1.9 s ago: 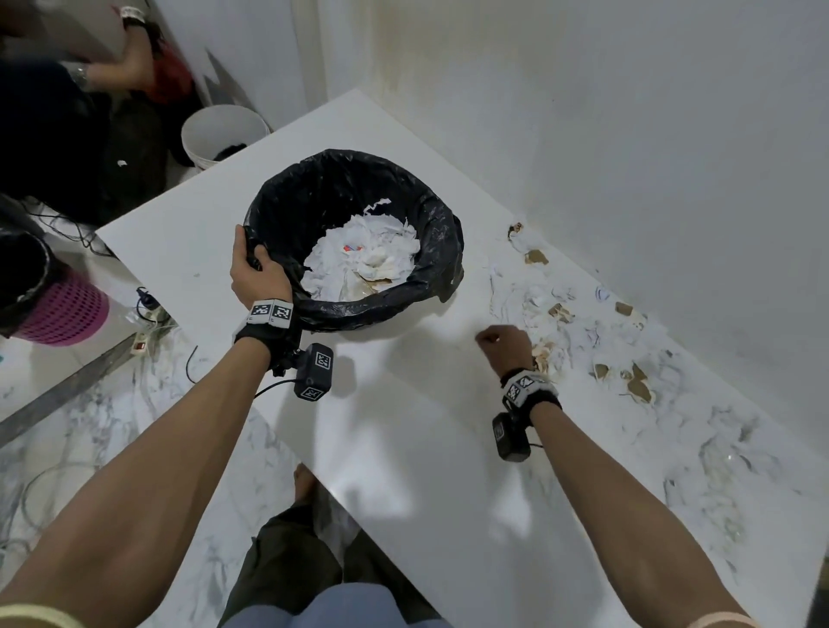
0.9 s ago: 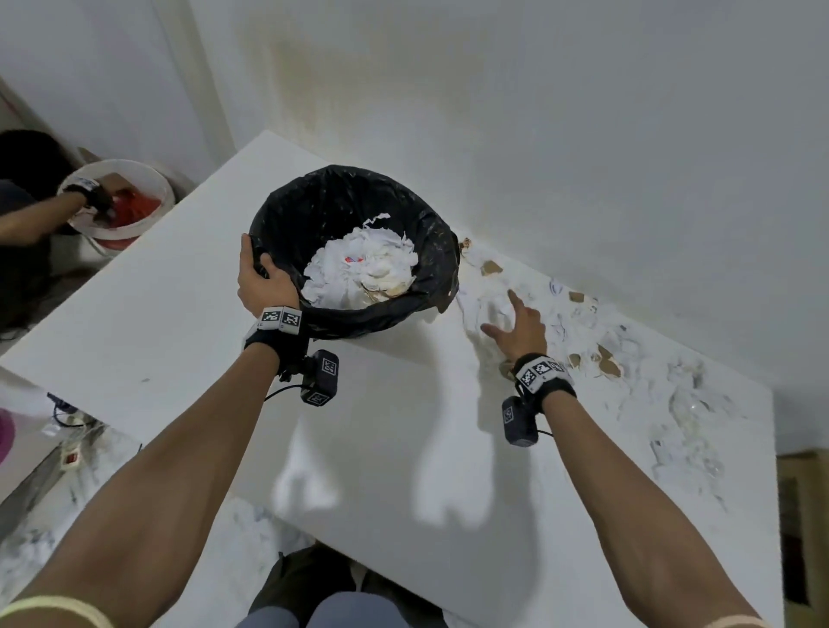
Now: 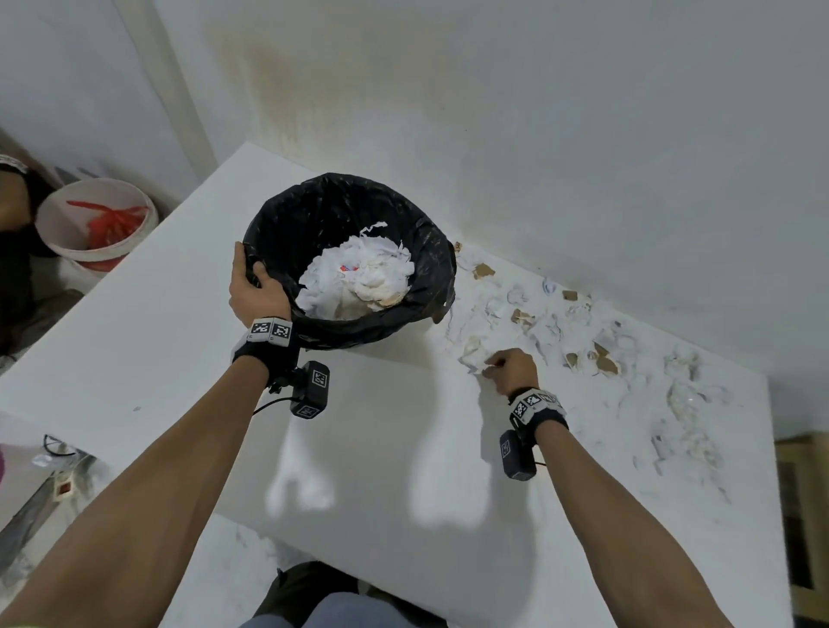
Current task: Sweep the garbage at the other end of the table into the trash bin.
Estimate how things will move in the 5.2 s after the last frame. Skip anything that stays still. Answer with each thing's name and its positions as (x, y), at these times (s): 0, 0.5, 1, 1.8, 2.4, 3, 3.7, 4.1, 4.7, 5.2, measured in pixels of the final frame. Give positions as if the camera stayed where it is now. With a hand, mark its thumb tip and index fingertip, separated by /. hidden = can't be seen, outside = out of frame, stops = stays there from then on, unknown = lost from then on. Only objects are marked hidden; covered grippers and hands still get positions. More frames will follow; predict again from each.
trash bin with black liner: (350, 259) (343, 264) (339, 258) (348, 229) (348, 219) (339, 193) (328, 180) (320, 173) stops
crumpled brown-stained paper: (477, 357) (459, 295) (376, 274) (368, 243) stops
left hand: (253, 266)/(237, 246) (251, 269)/(235, 247) (251, 263)/(233, 242) (257, 239)/(239, 222) (262, 207)/(252, 188) (258, 177)/(251, 159) (244, 165)/(235, 150) (232, 178)/(215, 163) stops
right hand: (487, 374)/(488, 369) (439, 244)/(442, 239) (369, 232)/(365, 215) (439, 337)/(432, 324) (467, 254)/(461, 250) (336, 172)/(336, 151) (427, 273)/(460, 242) (420, 273)/(447, 240) (451, 313)/(444, 301) (445, 234)/(433, 228)

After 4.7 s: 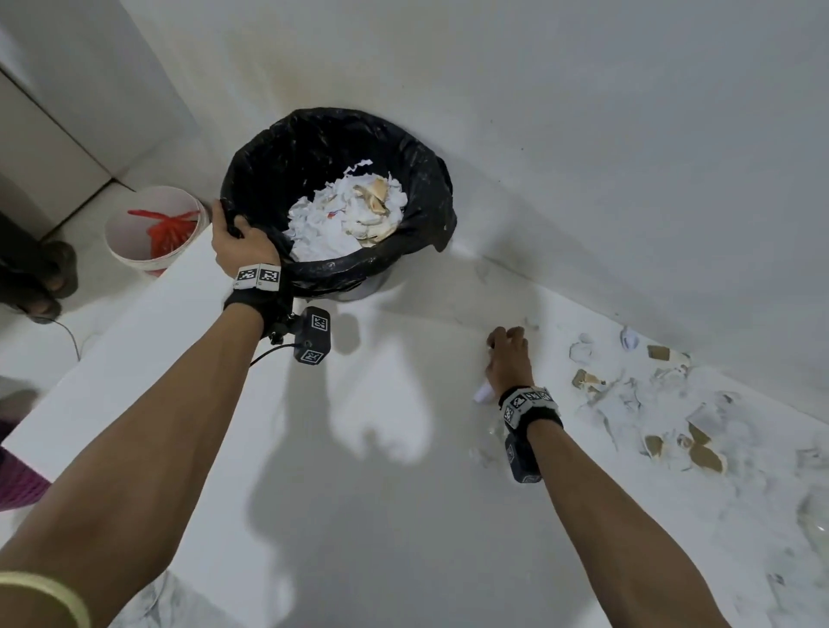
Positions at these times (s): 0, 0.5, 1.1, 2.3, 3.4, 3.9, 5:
trash bin with black liner: (338, 202) (334, 205) (319, 202) (367, 218) (337, 302) (338, 300) (356, 269)
left hand: (234, 220)/(215, 203) (234, 218)/(215, 197) (233, 212)/(214, 190) (263, 232)/(245, 212) (237, 293)/(226, 264) (236, 290)/(226, 263) (245, 307)/(221, 288)
right hand: (502, 366)/(494, 348) (494, 283)/(478, 274) (374, 172)/(374, 158) (471, 413)/(492, 368) (390, 245)/(400, 261) (446, 272)/(424, 224) (502, 351)/(540, 325)

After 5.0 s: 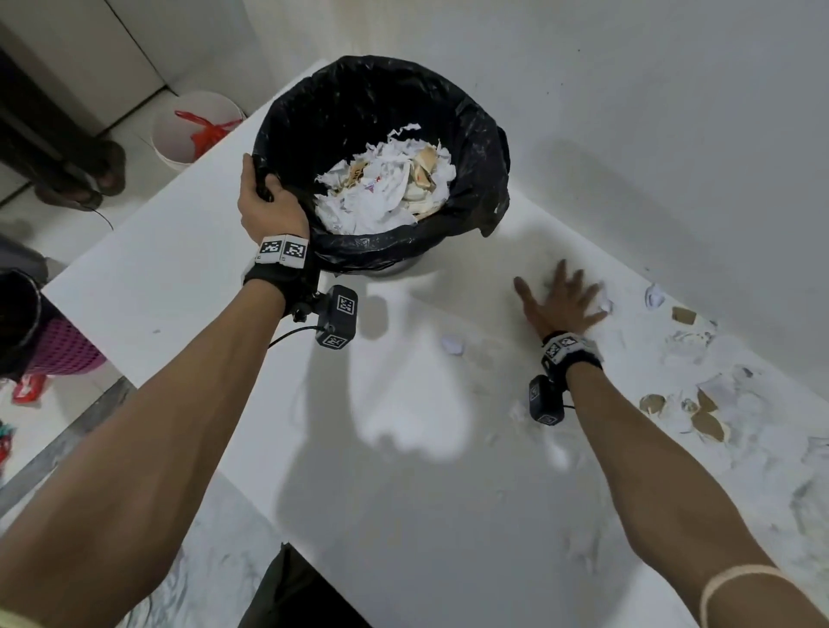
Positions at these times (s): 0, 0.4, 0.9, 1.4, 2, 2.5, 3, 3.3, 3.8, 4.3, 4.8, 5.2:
trash bin with black liner: (381, 163) (379, 164) (368, 176) (345, 194) (354, 183) (366, 155) (372, 152) (370, 155) (366, 198) (347, 218) (346, 203) (350, 203)
bunch of torn paper scraps: hidden (495, 350) (507, 315) (380, 121) (368, 142) (368, 142) (368, 142) (368, 142) hidden hidden hidden hidden
left hand: (265, 179)/(245, 158) (263, 179)/(243, 157) (253, 184)/(238, 161) (252, 181)/(239, 153) (256, 168)/(245, 142) (256, 159)/(237, 139) (255, 171)/(233, 151) (255, 175)/(234, 155) (248, 200)/(230, 175) (233, 219)/(216, 195) (228, 220)/(206, 199) (234, 227)/(209, 208)
right hand: (516, 282)/(561, 265) (458, 359)/(464, 346) (487, 314)/(489, 318) (371, 121)/(350, 105) (446, 145)/(429, 117) (522, 278)/(551, 251) (486, 267)/(510, 246) (422, 360)/(423, 328) (498, 373)/(489, 369) (397, 250)/(390, 231) (481, 317)/(521, 291) (495, 342)/(548, 336)

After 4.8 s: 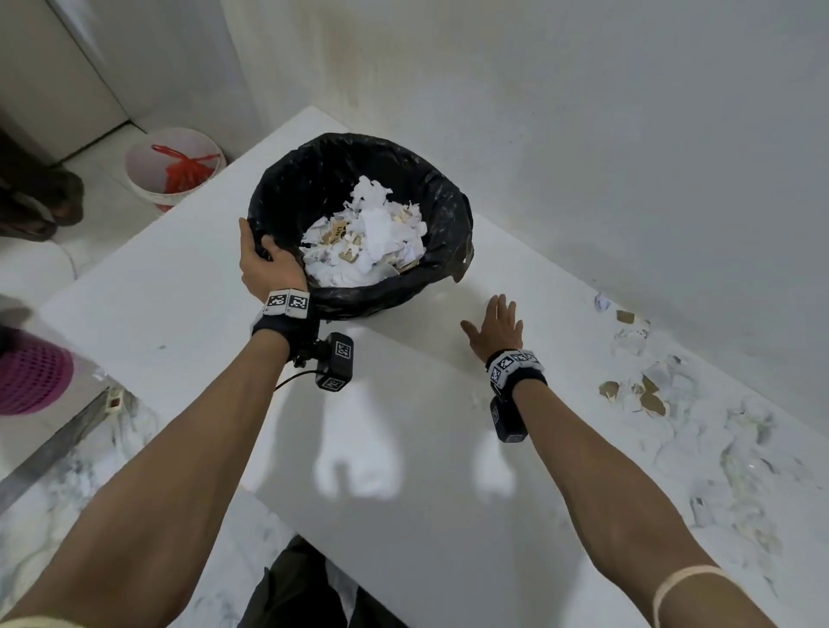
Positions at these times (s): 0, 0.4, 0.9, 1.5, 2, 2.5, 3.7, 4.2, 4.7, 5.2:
trash bin with black liner: (360, 224) (362, 225) (372, 222) (398, 224) (408, 235) (418, 270) (391, 285) (404, 284) (411, 288) (430, 300)
left hand: (261, 237)/(239, 221) (265, 244)/(242, 227) (274, 226)/(256, 207) (303, 207)/(291, 185) (317, 213)/(306, 191) (327, 251)/(317, 226) (289, 312)/(266, 293) (299, 294)/(281, 270) (308, 284)/(291, 259) (327, 286)/(313, 260)
right hand: (467, 321)/(498, 299) (479, 343)/(522, 337) (405, 384)/(420, 360) (470, 417)/(483, 401) (518, 394)/(510, 390) (479, 284)/(473, 273) (461, 424)/(461, 394) (515, 464)/(515, 435) (512, 460)/(501, 420) (486, 483)/(496, 462)

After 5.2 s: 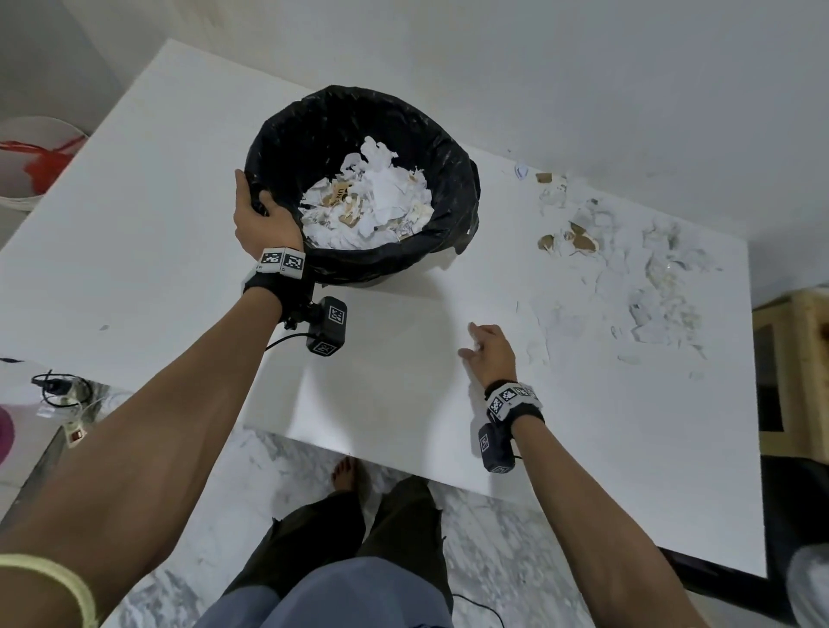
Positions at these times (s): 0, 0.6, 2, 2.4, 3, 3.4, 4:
trash bin with black liner: (361, 184) (386, 193) (430, 230) (433, 235) (444, 233) (437, 220) (435, 215)
small white paper scrap: hidden hidden (538, 332) (558, 313) (483, 221) hidden hidden
left hand: (255, 193)/(231, 171) (286, 199)/(263, 178) (348, 281)/(316, 266) (352, 286)/(320, 273) (353, 269)/(326, 248) (344, 243)/(318, 222) (334, 232)/(310, 210)
right hand: (465, 350)/(468, 331) (525, 320)/(514, 316) (547, 351)/(531, 312) (558, 321)/(564, 329) (493, 239)/(468, 208) (574, 287)/(577, 267) (471, 335)/(483, 318)

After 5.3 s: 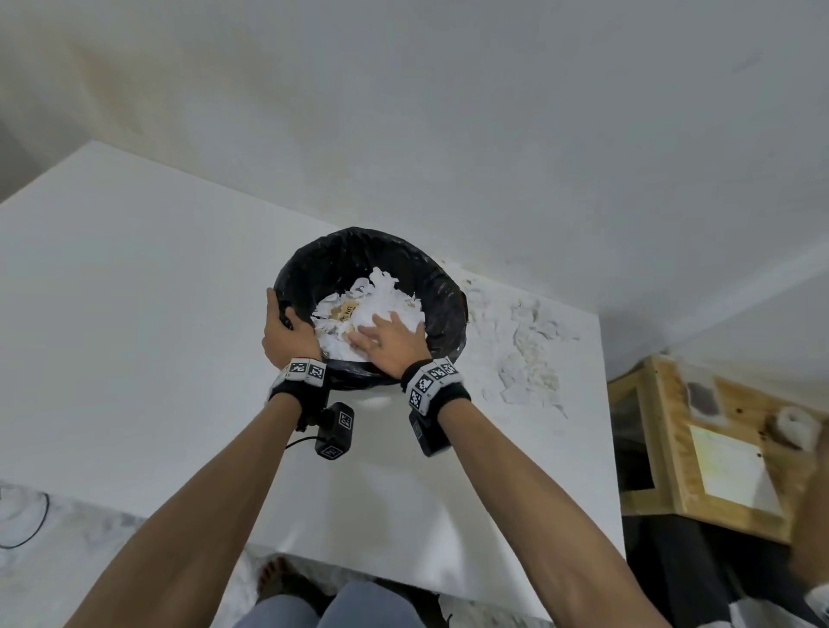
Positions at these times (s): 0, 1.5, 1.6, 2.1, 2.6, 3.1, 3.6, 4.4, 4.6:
trash bin with black liner: (370, 307) (380, 301) (378, 298) (361, 279) (335, 256) (303, 223) (298, 202) stops
crumpled white paper: (523, 375) (499, 336) (496, 315) (374, 265) (340, 267) (322, 198) stops
left hand: (285, 309)/(267, 290) (305, 326)/(280, 312) (300, 320)/(277, 304) (277, 280)/(261, 262) (252, 252)/(235, 234) (220, 233)/(198, 218) (223, 223)/(197, 213) (226, 218)/(199, 207) (226, 217)/(199, 206)
right hand: (353, 333)/(360, 332) (492, 319)/(489, 312) (487, 289)/(485, 282) (368, 254)/(368, 246) (354, 250)/(357, 238) (416, 273)/(428, 257) (394, 267)/(405, 251) (395, 277)/(403, 264) (398, 300)/(394, 290)

